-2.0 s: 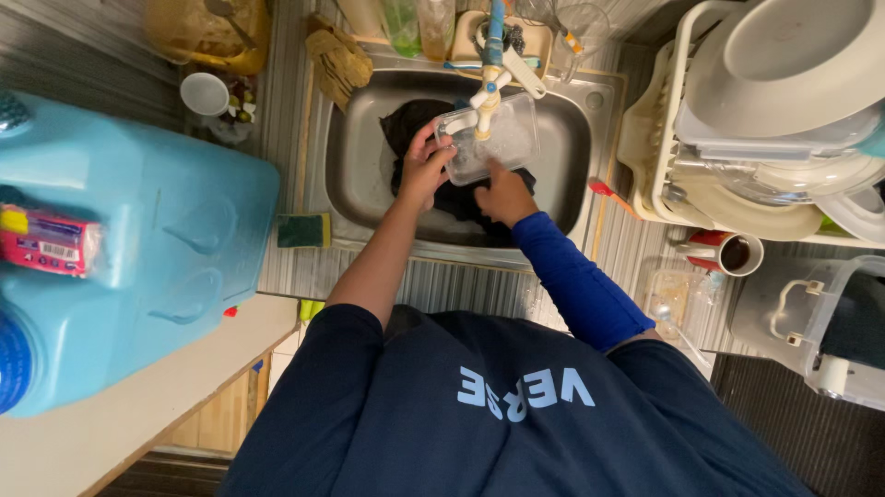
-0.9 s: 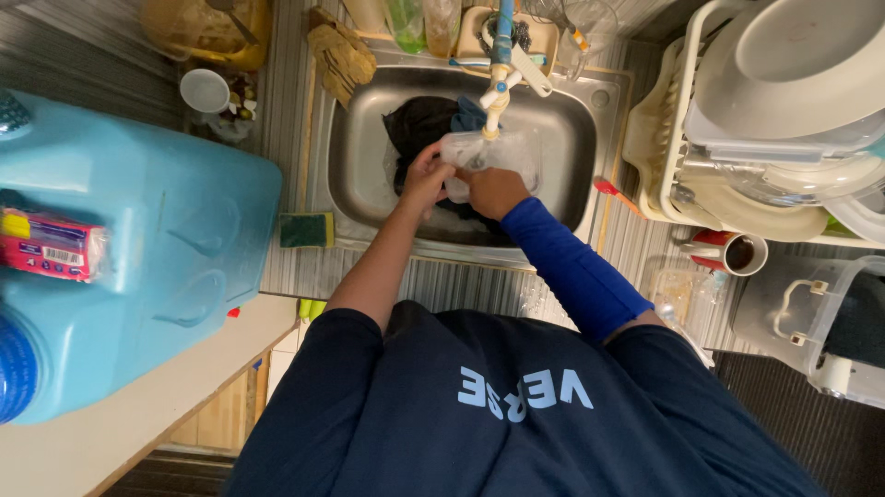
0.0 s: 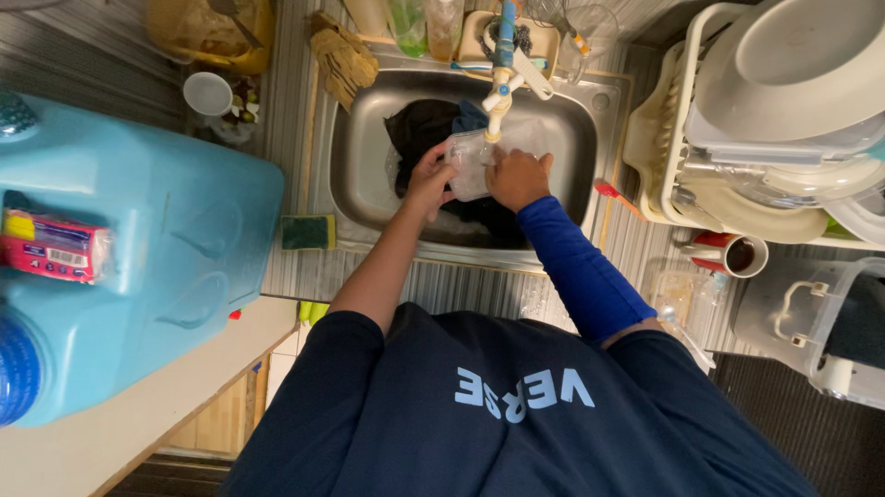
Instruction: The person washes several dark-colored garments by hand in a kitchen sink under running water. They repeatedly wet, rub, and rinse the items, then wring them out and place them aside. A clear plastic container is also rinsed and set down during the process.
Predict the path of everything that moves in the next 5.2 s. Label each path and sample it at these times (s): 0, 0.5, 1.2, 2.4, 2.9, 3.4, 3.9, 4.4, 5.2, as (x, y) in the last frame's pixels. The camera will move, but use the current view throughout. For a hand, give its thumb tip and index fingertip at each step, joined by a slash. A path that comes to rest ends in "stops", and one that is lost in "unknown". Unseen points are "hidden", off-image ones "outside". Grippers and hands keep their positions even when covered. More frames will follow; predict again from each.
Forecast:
clear plastic container: (487, 160) (457, 165) (369, 101) (479, 162) (485, 153) (484, 151) (486, 156) (480, 162) (414, 149)
left hand: (455, 172)/(454, 146) (432, 173)/(426, 147) (381, 130)/(346, 78) (450, 164)/(440, 147) (452, 167)/(445, 141) (446, 162)/(442, 143) (450, 172)/(444, 148) (445, 173)/(441, 151) (404, 172)/(380, 125)
right hand: (484, 168)/(490, 155) (485, 155)/(482, 151) (485, 142)/(489, 147) (501, 176)/(494, 172) (476, 175)/(476, 154) (465, 190)/(451, 173) (469, 179)/(460, 158) (459, 176)/(453, 163) (480, 155)/(485, 158)

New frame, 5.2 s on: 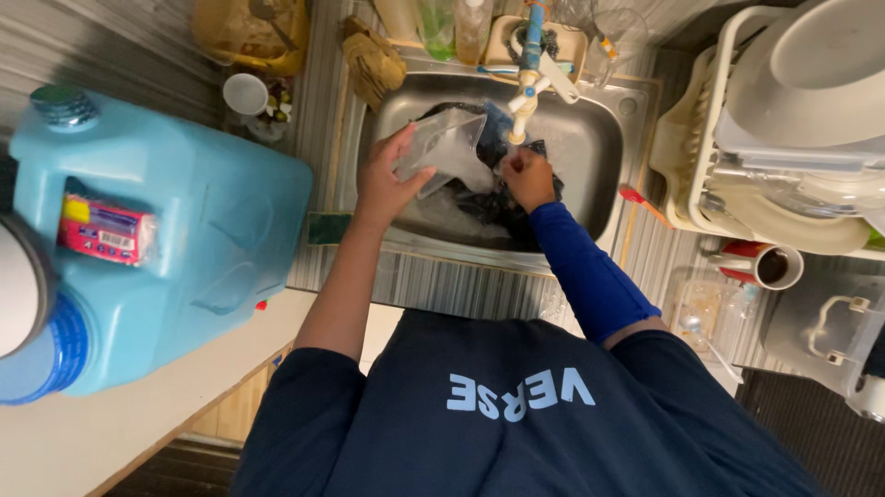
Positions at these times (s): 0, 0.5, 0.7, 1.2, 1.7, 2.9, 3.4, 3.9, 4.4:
clear plastic container: (442, 149) (445, 127) (454, 156) (485, 158) (482, 169) (465, 146) (449, 132) (409, 158) (432, 184)
large black garment: (505, 204) (505, 204) (505, 204) (505, 204) (505, 204) (505, 204) (505, 204) (505, 204) (525, 170)
left hand: (432, 171)/(412, 125) (435, 176)/(415, 122) (442, 168)/(412, 127) (449, 160)/(437, 148) (449, 167)/(441, 156) (441, 165)/(419, 127) (440, 171)/(411, 122) (409, 190)/(369, 157) (422, 197)/(388, 172)
right hand: (506, 158)/(511, 162) (502, 150)/(494, 169) (512, 150)/(505, 149) (567, 156)/(559, 151) (568, 154)/(559, 151) (509, 167)/(504, 166) (555, 114)/(551, 101) (540, 120)/(547, 109) (505, 176)/(513, 172)

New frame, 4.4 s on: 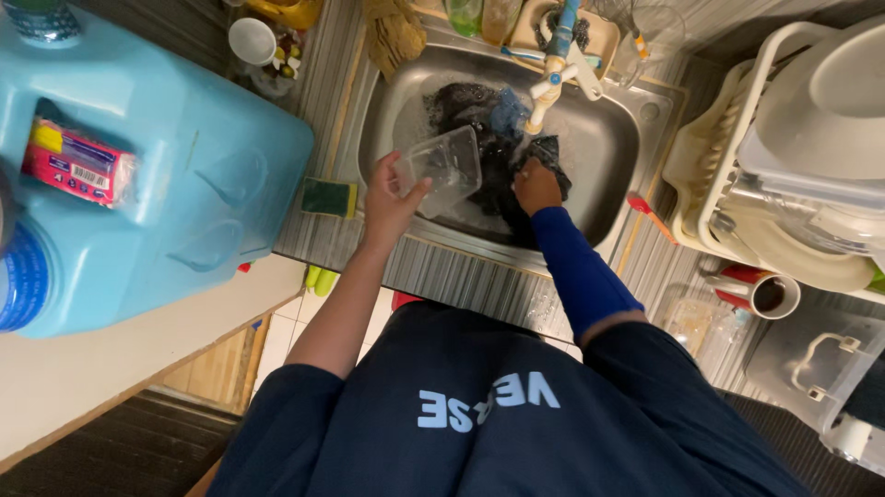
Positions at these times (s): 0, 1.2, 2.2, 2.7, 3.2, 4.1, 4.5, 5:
clear plastic container: (440, 170) (462, 149) (435, 165) (369, 239) (342, 233) stops
small blue cloth: (507, 112) (507, 112) (507, 112) (507, 112) (507, 112) (507, 112) (507, 112) (541, 142)
large black garment: (536, 168) (540, 180) (540, 180) (540, 180) (516, 167) (519, 187) (555, 157) (547, 171)
left hand: (428, 182)/(396, 151) (454, 165)/(428, 123) (404, 180)/(378, 152) (336, 258)/(333, 252) (420, 204)/(411, 176) (518, 164)/(502, 165) (515, 167)/(508, 157) (537, 166)/(525, 143)
right hand: (515, 173)/(523, 169) (473, 164)/(474, 155) (441, 187)/(436, 179) (528, 148)/(539, 151) (510, 201)/(517, 171) (533, 166)/(536, 174) (533, 196)/(559, 171) (535, 176)/(555, 161)

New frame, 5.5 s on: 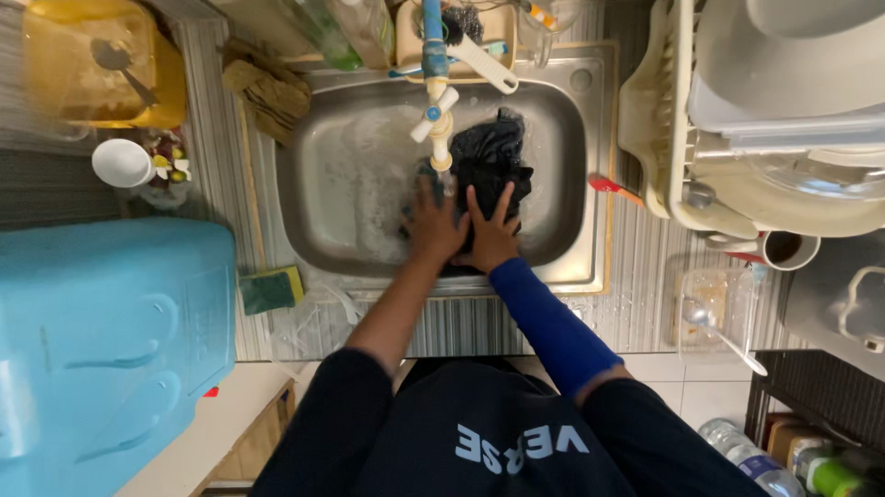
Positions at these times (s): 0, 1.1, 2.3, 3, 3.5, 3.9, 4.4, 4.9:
small blue cloth: hidden (412, 179) (472, 140) (465, 186) (434, 208) (441, 205) (439, 199) (426, 208)
large black garment: (489, 168) (482, 207) (476, 207) (480, 221) (523, 212) stops
left hand: (464, 213)/(447, 181) (496, 219)/(493, 195) (443, 203)/(403, 184) (473, 205)/(456, 189) (435, 185)/(419, 197) (415, 191)/(404, 185) (428, 175)/(427, 163) (408, 183)/(435, 186)
right hand: (458, 260)/(469, 195) (504, 237)/(515, 223) (490, 229)/(510, 197) (497, 216)/(501, 208) (443, 222)/(452, 211) (483, 212)/(482, 202) (451, 189)/(434, 189) (415, 225)/(414, 202)

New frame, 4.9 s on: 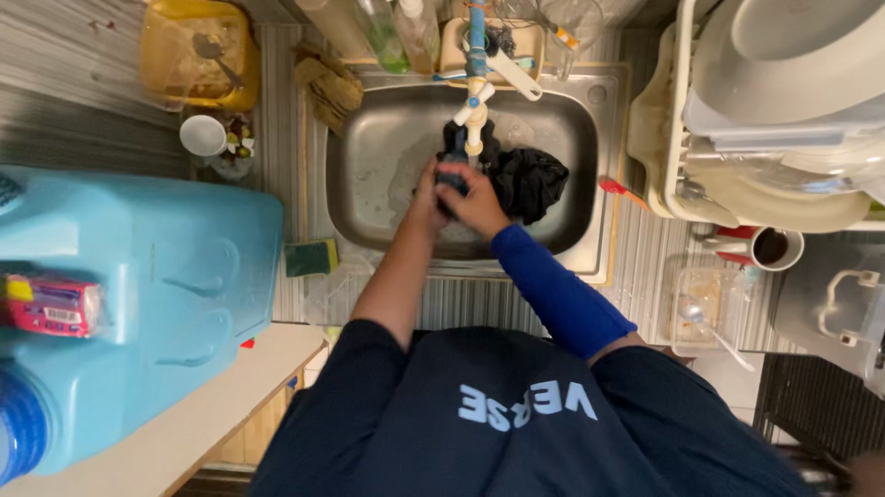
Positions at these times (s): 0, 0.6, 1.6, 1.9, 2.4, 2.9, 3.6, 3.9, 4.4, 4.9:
small blue cloth: (451, 179) (481, 194) (459, 187) (479, 189) (474, 189) (471, 208) (475, 282) (472, 292) stops
large black garment: (530, 182) (530, 182) (530, 182) (530, 182) (530, 182) (530, 182) (531, 180) (512, 186) (539, 154) (533, 155)
small black cloth: hidden hidden hidden hidden hidden hidden hidden hidden (461, 145) (439, 156)
left hand: (437, 158)/(460, 164) (479, 152)/(485, 156) (453, 156)/(480, 178) (483, 143)/(491, 157) (479, 177)/(489, 193) (487, 209)/(484, 203) (477, 304)/(462, 270) (498, 223)/(469, 193) (499, 170)/(484, 142) (416, 135)/(427, 135)
right hand: (443, 186)/(444, 166) (496, 154)/(493, 154) (461, 205)/(459, 190) (494, 206)/(489, 198) (481, 141)/(461, 146) (464, 162)/(469, 172) (524, 198)/(534, 178) (538, 170)/(537, 170) (559, 156)/(580, 133) (458, 175)/(460, 152)

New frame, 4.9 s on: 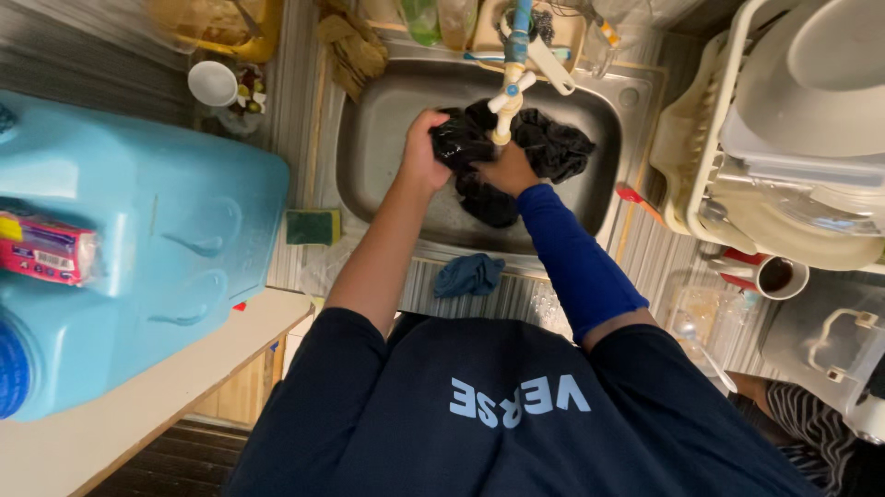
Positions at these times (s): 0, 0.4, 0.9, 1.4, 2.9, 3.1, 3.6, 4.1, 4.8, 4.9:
small black cloth: (459, 141) (487, 150) (495, 187) (445, 259) (444, 282) stops
small dark gray cloth: (488, 203) (488, 203) (488, 203) (487, 208) (476, 169) (472, 181) (499, 204) (504, 219) (518, 293) (518, 293)
left hand: (437, 115)/(449, 115) (467, 108)/(491, 112) (498, 149)/(493, 157) (449, 224)/(435, 227) (461, 152)/(479, 178) (485, 136)/(491, 151) (495, 150)/(514, 171) (501, 175)/(505, 189) (530, 239)/(517, 226) (517, 178)/(506, 182)
right hand: (475, 161)/(480, 137) (496, 175)/(500, 128) (506, 164)/(492, 178) (492, 225)/(494, 201) (489, 170)/(488, 145) (477, 210)/(467, 190) (508, 163)/(508, 147) (510, 175)/(497, 178) (530, 211)/(536, 187) (525, 204)/(537, 190)

